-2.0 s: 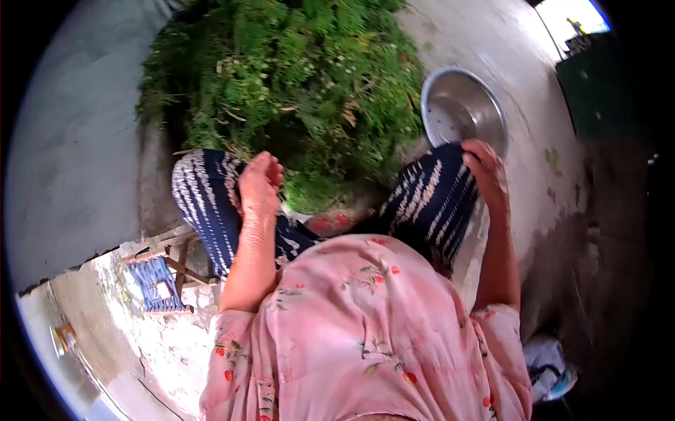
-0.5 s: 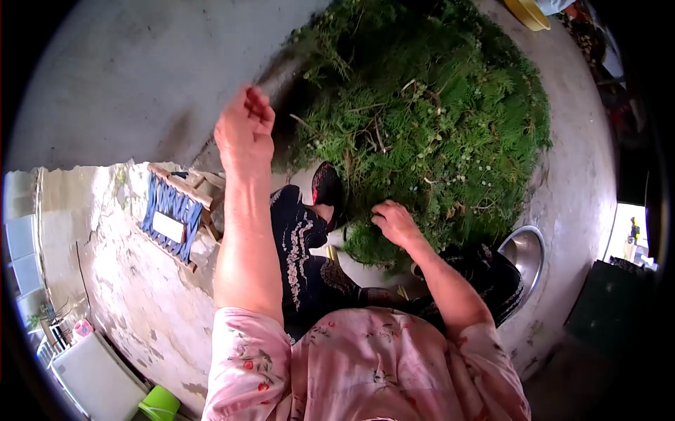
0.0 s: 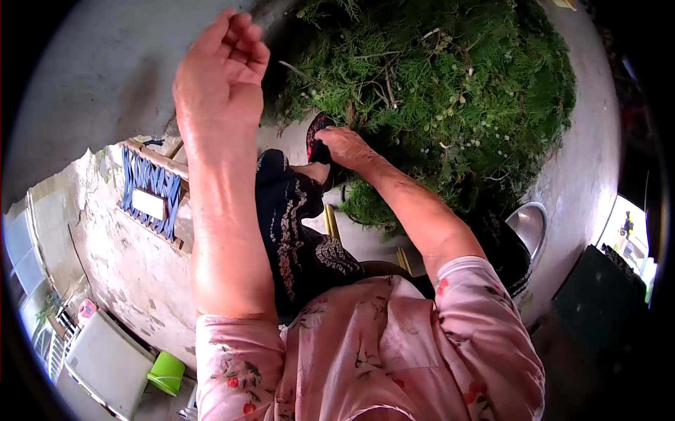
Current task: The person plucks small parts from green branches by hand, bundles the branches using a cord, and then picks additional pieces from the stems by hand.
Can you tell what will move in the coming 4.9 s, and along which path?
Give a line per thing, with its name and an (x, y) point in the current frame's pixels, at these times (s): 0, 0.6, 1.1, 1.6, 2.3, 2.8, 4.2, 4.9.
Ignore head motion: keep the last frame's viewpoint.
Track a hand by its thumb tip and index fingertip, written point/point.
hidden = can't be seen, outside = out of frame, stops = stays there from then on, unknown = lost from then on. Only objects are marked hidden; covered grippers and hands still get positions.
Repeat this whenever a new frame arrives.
black cord: hidden hidden hidden hidden (377, 139) (366, 208) (331, 157) (285, 80)
heap of green cypress branches: (432, 95) (432, 95) (432, 95) (432, 95) (432, 95) (432, 95) (442, 48) (438, 69)
left hand: (221, 19)/(234, 18) (248, 13)/(264, 9) outside outside (318, 122)/(316, 112) (335, 114)/(331, 127) (302, 91)/(317, 93) (269, 83)/(289, 91)
right hand: (330, 144)/(322, 139) (369, 180)/(371, 173) (333, 164)/(334, 158) (332, 168)/(332, 171) (379, 176)/(383, 193) (392, 274)/(392, 266) (448, 49)/(431, 27) (497, 126)/(476, 83)

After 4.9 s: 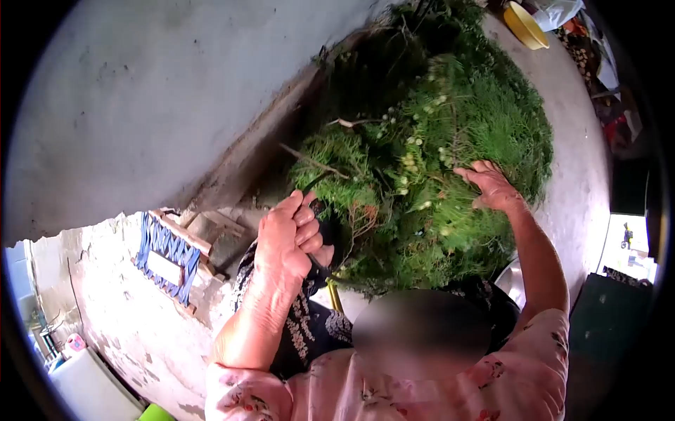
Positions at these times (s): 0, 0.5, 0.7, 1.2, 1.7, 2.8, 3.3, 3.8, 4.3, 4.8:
black cord: (310, 189) (331, 192) (335, 183) (320, 180) (308, 184) (335, 193) (262, 159) (272, 145) (312, 144) (195, 152)
heap of green cypress branches: (427, 158) (414, 120) (414, 120) (413, 140) (414, 146) (416, 116) (422, 139) (439, 121) stops
left hand: (298, 192)/(313, 198) (330, 205)/(341, 207) (335, 199)/(346, 201) (312, 193)/(327, 196) (297, 193)/(313, 193) (337, 208)/(346, 205) (248, 150)/(267, 147) (266, 176)/(284, 150) (289, 201)/(313, 188) (283, 276)/(296, 219)
right hand: (477, 204)/(459, 170) (311, 166)/(295, 149) (318, 151)/(306, 132) (412, 134)/(413, 130) (387, 156)/(390, 124) (376, 133)/(375, 134) (445, 164)/(442, 160) (340, 134)/(332, 107) (317, 60)/(318, 62) (174, 77)/(194, 34)

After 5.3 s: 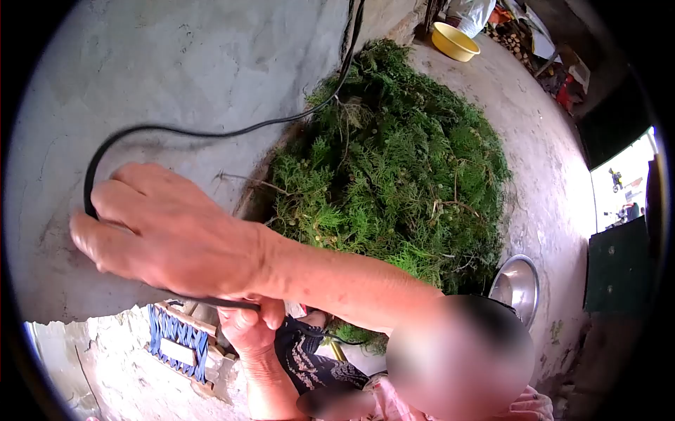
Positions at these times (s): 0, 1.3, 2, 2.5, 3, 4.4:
black cord: (91, 189) (237, 339) hidden hidden outside (331, 322)
left hand: (249, 319)/(253, 286) (187, 279)/(193, 235) (119, 353)/(160, 301) (175, 379)/(202, 354) (398, 388)/(400, 393) (283, 320)/(289, 326)
right hand: (121, 251)/(98, 226) (344, 358)/(343, 353) outside outside outside (382, 319)/(383, 319)

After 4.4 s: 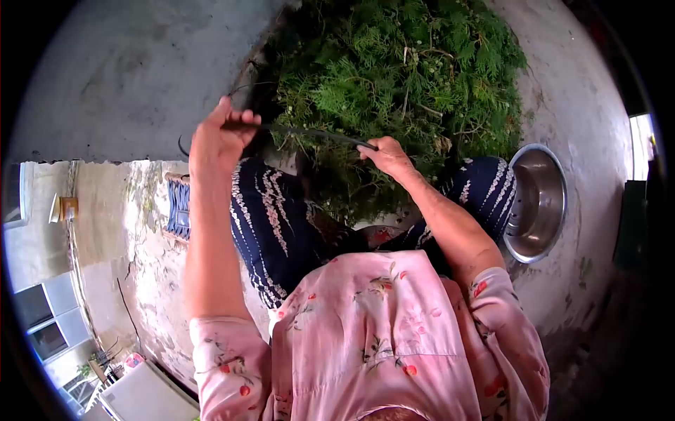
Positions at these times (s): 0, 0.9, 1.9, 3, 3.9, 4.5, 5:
black cord: (285, 129) (226, 141) (234, 145) (236, 131) (232, 124) (228, 108) (234, 117)
heap of green cypress branches: (390, 84) (381, 96) (358, 93) (374, 89) (364, 107) stops
left hand: (224, 102)/(228, 109) (242, 159)/(244, 157) (250, 170)/(251, 168) (222, 125)/(222, 118) (254, 132)/(254, 134) (244, 115)/(246, 114) (241, 120)/(247, 121)
right hand: (357, 153)/(362, 157) (338, 183)/(329, 175) (328, 98)/(336, 100) (428, 80)/(435, 74) (364, 175)/(359, 160) (354, 236)/(358, 222) (365, 215)/(368, 212)

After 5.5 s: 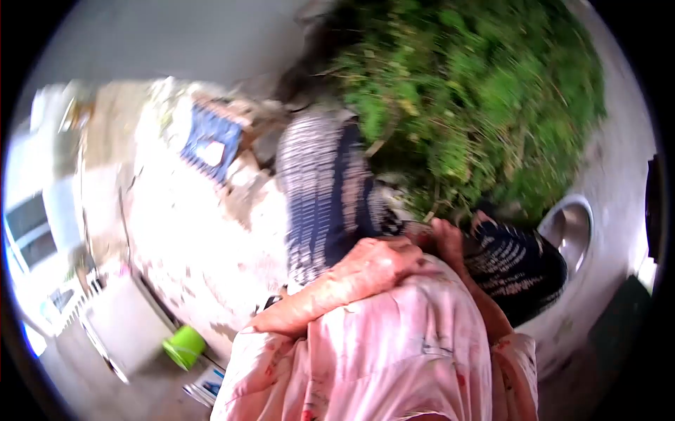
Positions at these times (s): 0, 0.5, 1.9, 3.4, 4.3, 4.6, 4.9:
round floral stool with yellow legs: (417, 236) (417, 236) (417, 236) (417, 236) (417, 236) (417, 236) (424, 249)
left hand: (414, 265)/(412, 257) (428, 262)/(432, 250) (291, 302)/(292, 292) (327, 245)/(324, 239) (282, 280)/(280, 276) (405, 248)/(398, 246) (432, 237)/(416, 228)
right hand: (436, 221)/(435, 229) (422, 230)/(429, 234) (485, 333)/(483, 332) (410, 373)/(409, 370) (535, 355)/(541, 350) (521, 285)/(523, 276) (448, 232)/(443, 241)

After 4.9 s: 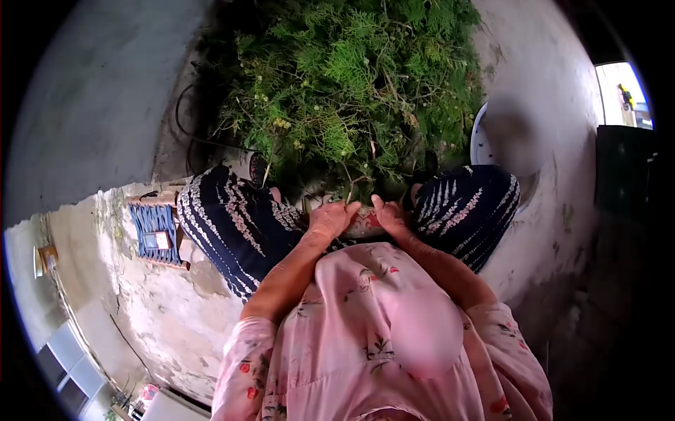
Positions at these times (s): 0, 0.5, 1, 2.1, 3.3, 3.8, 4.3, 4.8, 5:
round floral stool with yellow legs: (364, 223) (359, 228) (354, 243) (348, 243) (355, 244) (344, 242) stops
left hand: (357, 207)/(343, 209) (370, 213)/(344, 222) (360, 236)/(346, 241) (346, 239)/(337, 234) (347, 249)/(344, 234) (339, 253)/(339, 223) (263, 117)/(259, 100) (275, 109)/(268, 94) (277, 112)/(272, 96)
right hand: (373, 196)/(377, 208) (370, 218)/(375, 219) (363, 223)/(370, 231) (359, 230)/(362, 234) (363, 232)/(368, 234) (373, 214)/(372, 219) (341, 221)/(341, 220) (345, 198)/(339, 194) (368, 169)/(365, 166)

